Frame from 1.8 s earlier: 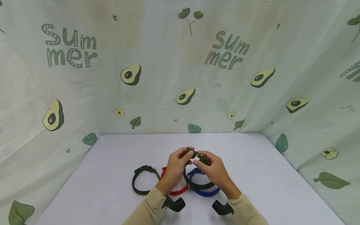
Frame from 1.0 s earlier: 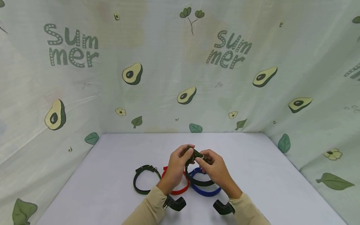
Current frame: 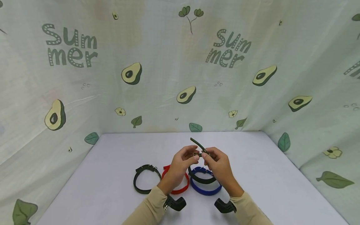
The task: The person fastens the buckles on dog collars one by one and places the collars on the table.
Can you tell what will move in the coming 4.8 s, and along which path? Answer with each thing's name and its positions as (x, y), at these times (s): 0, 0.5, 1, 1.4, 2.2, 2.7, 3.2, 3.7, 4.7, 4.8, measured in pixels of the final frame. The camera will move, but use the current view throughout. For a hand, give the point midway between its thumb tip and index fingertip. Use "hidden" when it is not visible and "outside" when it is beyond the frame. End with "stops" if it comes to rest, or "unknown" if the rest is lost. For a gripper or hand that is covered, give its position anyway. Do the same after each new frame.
dark green dog collar: (202, 166) (203, 167) (203, 169) (202, 170) (198, 170) (197, 172) (196, 171) (197, 171) (200, 168) (200, 168)
right hand: (203, 156) (205, 154) (207, 151) (210, 148) (211, 154) (209, 156) (206, 157) (205, 155) (202, 157) (202, 157)

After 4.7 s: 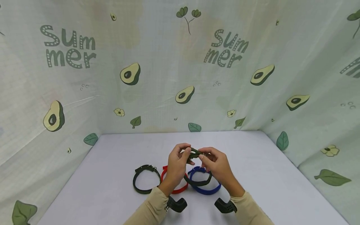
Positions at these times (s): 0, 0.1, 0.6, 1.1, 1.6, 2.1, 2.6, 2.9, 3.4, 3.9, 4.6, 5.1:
left hand: (192, 148) (191, 148) (187, 146) (197, 150) (203, 155) stops
right hand: (200, 156) (201, 156) (201, 157) (204, 154) (204, 152) (205, 152) (205, 153) (204, 153) (206, 157) (209, 152) (209, 152) (211, 155)

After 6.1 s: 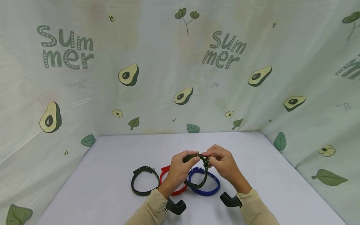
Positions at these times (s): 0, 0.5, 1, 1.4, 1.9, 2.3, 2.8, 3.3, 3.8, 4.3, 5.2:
dark green dog collar: (196, 171) (195, 171) (194, 171) (194, 171) (194, 170) (197, 175) (204, 178) (208, 177) (216, 175) (224, 175) (234, 176)
left hand: (201, 157) (200, 157) (198, 156) (197, 154) (194, 155) (196, 160) (200, 166) (199, 166) (206, 167) (214, 169) (223, 175)
right hand: (207, 158) (206, 158) (204, 159) (202, 159) (200, 159) (203, 162) (207, 162) (213, 167) (221, 168) (232, 166) (241, 168)

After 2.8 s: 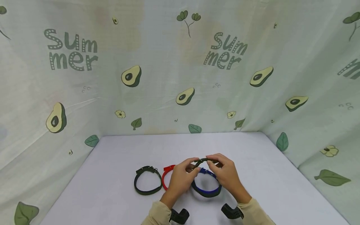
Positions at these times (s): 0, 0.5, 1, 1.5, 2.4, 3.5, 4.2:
dark green dog collar: (206, 178) (210, 176) (218, 175) (225, 175) (236, 176) (235, 179) (234, 179)
left hand: (201, 165) (201, 166) (207, 167) (215, 169) (224, 175) (223, 176) (198, 167)
right hand: (208, 162) (215, 166) (222, 168) (234, 166) (243, 168) (236, 167) (236, 169)

